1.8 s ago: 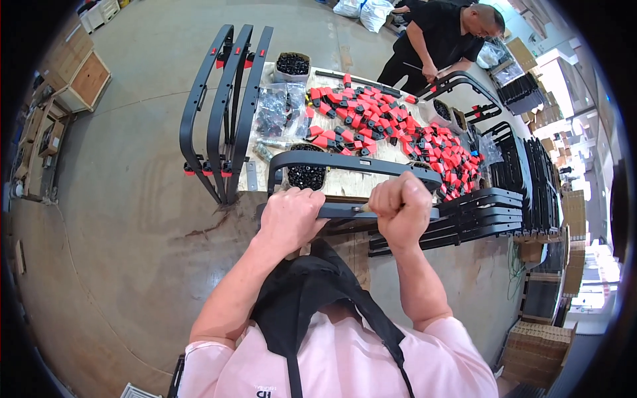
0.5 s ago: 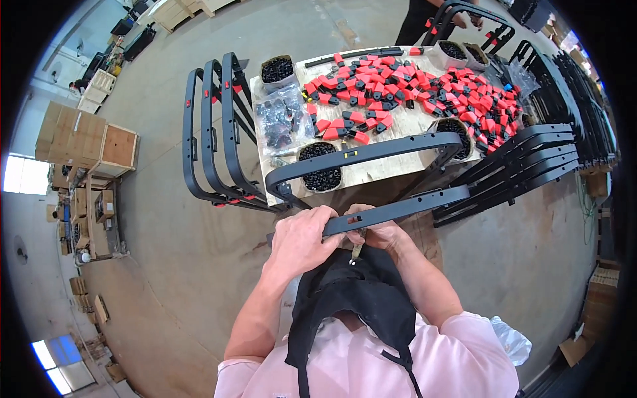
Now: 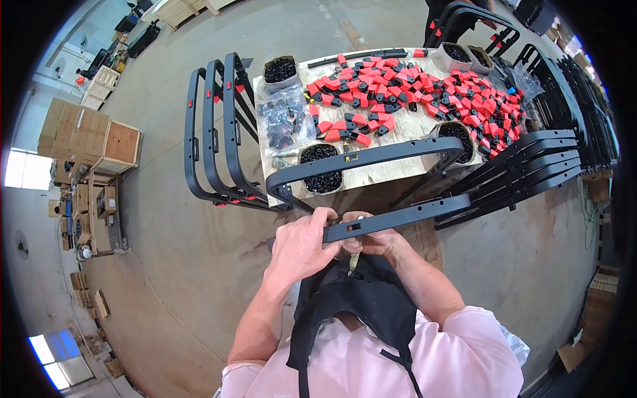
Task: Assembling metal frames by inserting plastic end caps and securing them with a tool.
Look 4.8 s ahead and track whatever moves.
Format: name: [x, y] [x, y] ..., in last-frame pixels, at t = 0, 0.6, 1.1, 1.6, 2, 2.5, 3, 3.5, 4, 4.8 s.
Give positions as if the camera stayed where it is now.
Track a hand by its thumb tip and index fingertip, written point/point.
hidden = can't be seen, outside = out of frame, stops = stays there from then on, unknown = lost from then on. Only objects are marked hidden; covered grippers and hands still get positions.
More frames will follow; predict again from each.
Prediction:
black metal frame: [370, 225] [369, 223] [369, 219] [366, 220] [366, 218] [365, 218] [369, 210] [365, 217] [366, 217] [358, 234]
ratchet wrench with taped handle: [354, 259] [350, 258] [363, 256] [349, 256] [371, 247] [397, 237] [393, 139] stops
left hand: [337, 240]/[330, 217] [337, 239]/[328, 213] [337, 235]/[329, 211] [334, 235]/[328, 212] [336, 234]/[330, 211] [345, 235]/[334, 216] [348, 220]/[329, 216] [350, 226]/[332, 219] [351, 228]/[335, 218] [318, 214]/[315, 216]
right hand: [355, 223]/[346, 229] [352, 223]/[342, 228] [363, 220]/[352, 224] [348, 221]/[337, 223] [365, 218]/[360, 218] [391, 235]/[393, 227] [405, 207]/[401, 199] [386, 199]/[386, 198] [435, 260]/[429, 252] [296, 125]/[296, 123]

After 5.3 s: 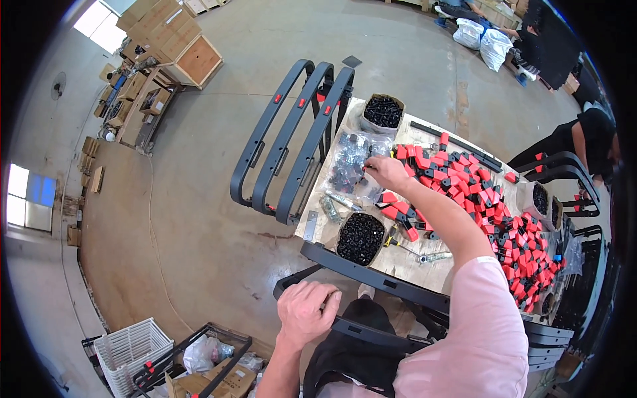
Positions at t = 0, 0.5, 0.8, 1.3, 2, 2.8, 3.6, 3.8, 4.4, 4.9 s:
black metal frame: [355, 330] [358, 326] [361, 322] [357, 322] [352, 317] [363, 314] [371, 310] [367, 307] stops
small red and black switch insert: hidden [402, 210] [385, 290] [403, 316] [368, 313] [368, 310] [365, 303] stops
left hand: [337, 293]/[332, 295] [335, 295]/[335, 289] [334, 299]/[337, 288] [336, 307]/[342, 296] [339, 302]/[343, 293] [353, 314]/[358, 302] [351, 299]/[356, 290] [359, 296]/[357, 289] [363, 303]/[349, 302] [361, 305]/[347, 306]
right hand: [367, 172]/[368, 167] [408, 222]/[406, 211] [386, 300]/[397, 290] [392, 322]/[401, 316] [368, 322]/[373, 312] [371, 318]/[376, 307] [371, 315]/[376, 306] [371, 313]/[375, 305] [372, 311]/[380, 299] [368, 307]/[381, 307]

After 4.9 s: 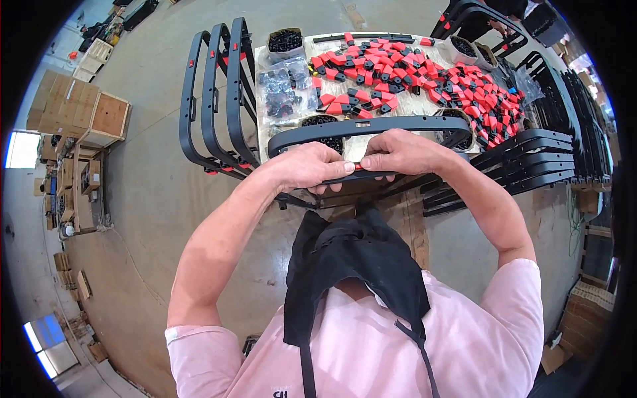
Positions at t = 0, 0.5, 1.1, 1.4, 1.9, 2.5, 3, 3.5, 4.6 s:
black metal frame: [362, 172] [362, 173] [363, 172] [363, 177] [365, 178] [361, 180] [360, 191] [378, 190] [385, 207]
small red and black switch insert: [357, 166] [356, 166] [358, 165] [360, 169] [361, 170] [363, 175] hidden hidden [360, 213]
left hand: [355, 167]/[344, 183] [353, 168]/[343, 181] [354, 167]/[345, 180] [357, 170]/[348, 183] [359, 172]/[347, 187] [354, 165]/[350, 187] [361, 173]/[358, 197] [368, 189]/[358, 197] [356, 215]/[340, 212]
right hand: [362, 166]/[376, 168] [361, 166]/[375, 169] [358, 163]/[379, 179] [359, 168]/[384, 183] [360, 171]/[385, 185] [375, 177]/[393, 163] [369, 188]/[397, 187] [430, 167]/[444, 168] [415, 119]/[405, 113]

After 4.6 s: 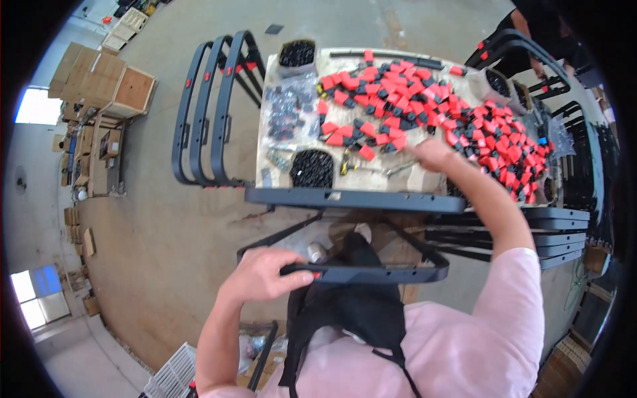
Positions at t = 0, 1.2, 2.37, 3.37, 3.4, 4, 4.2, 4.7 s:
black metal frame: [343, 274] [341, 252] stops
ratchet wrench with taped handle: [401, 167] [337, 250] [344, 245] [356, 247] [357, 250] [349, 284] [353, 292] [371, 272]
small red and black switch insert: [317, 276] [333, 249] [334, 251] [333, 249] [333, 248] [327, 249] [326, 249] [322, 249]
left hand: [309, 280]/[301, 268] [323, 251]/[310, 253] [325, 250]/[310, 252] [323, 250]/[309, 252] [323, 250]/[310, 252] [316, 253]/[305, 254] [316, 252]/[303, 254] [314, 248]/[300, 254]
right hand: [423, 159]/[415, 149] [333, 287]/[344, 285] [336, 282]/[346, 289] [340, 284]/[352, 291] [340, 290]/[353, 295] [350, 319]/[356, 311] [351, 325]/[358, 319] [368, 314]/[371, 304]

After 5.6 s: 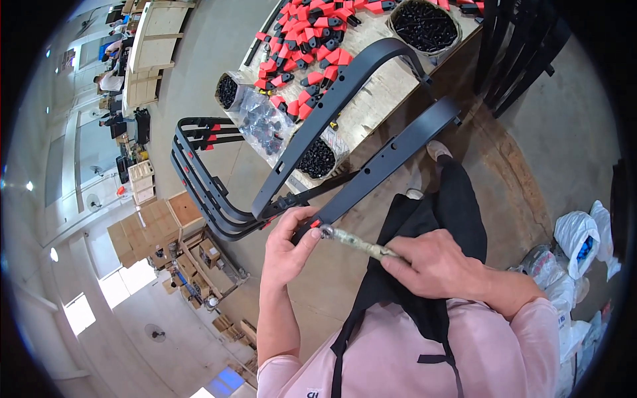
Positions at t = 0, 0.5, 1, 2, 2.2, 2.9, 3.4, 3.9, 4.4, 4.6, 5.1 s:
black metal frame: [353, 192] [358, 197] [378, 210] [367, 209] [354, 204] [320, 179] [333, 171] [334, 172] [328, 178] [333, 174] [337, 169]
ratchet wrench with taped handle: [358, 244] [354, 242] [414, 233] [404, 155] [403, 129] [354, 97] [346, 101] [344, 108] [349, 103] [351, 101] [347, 106]
small red and black switch insert: [316, 224] [318, 228] [322, 232] [330, 239] [333, 224] [309, 187] [315, 186] [321, 181] [316, 188] stops
left hand: [320, 232]/[317, 215] [322, 235]/[321, 215] [325, 233]/[327, 227] [337, 239]/[332, 228] [327, 238]/[322, 221] [303, 210]/[293, 195] [318, 187]/[311, 185] [310, 179]/[312, 180] [311, 201]/[310, 182] [317, 191]/[318, 183] [325, 187]/[328, 176]
right hand: [390, 257]/[405, 255] [389, 251]/[405, 251] [446, 241]/[431, 231] [436, 186]/[425, 172] [433, 161]/[423, 156] [364, 124]/[372, 108] [359, 125]/[376, 117] [360, 131]/[374, 124] [363, 128]/[373, 118] stops

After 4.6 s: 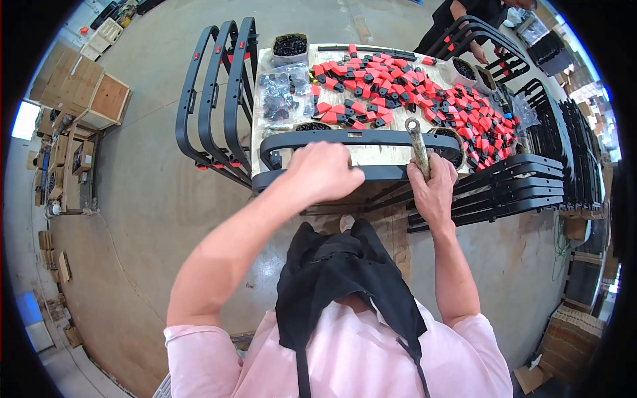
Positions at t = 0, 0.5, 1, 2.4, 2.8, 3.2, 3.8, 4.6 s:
ratchet wrench with taped handle: [419, 148] [415, 148] [416, 160] [380, 178] [397, 219] [395, 226] [393, 218] [387, 219]
left hand: [350, 173]/[339, 169] [360, 175]/[348, 171] [330, 186]/[328, 166] [341, 187]/[339, 164] [337, 187]/[357, 172] [330, 177]/[340, 156] [326, 176]/[342, 155] [325, 175]/[349, 159]
right hand: [410, 167]/[420, 167] [410, 166]/[420, 166] [412, 173]/[423, 165] [386, 219]/[397, 182] [401, 247]/[406, 222] [393, 246]/[395, 232] [394, 239]/[395, 223] [385, 237]/[384, 226]

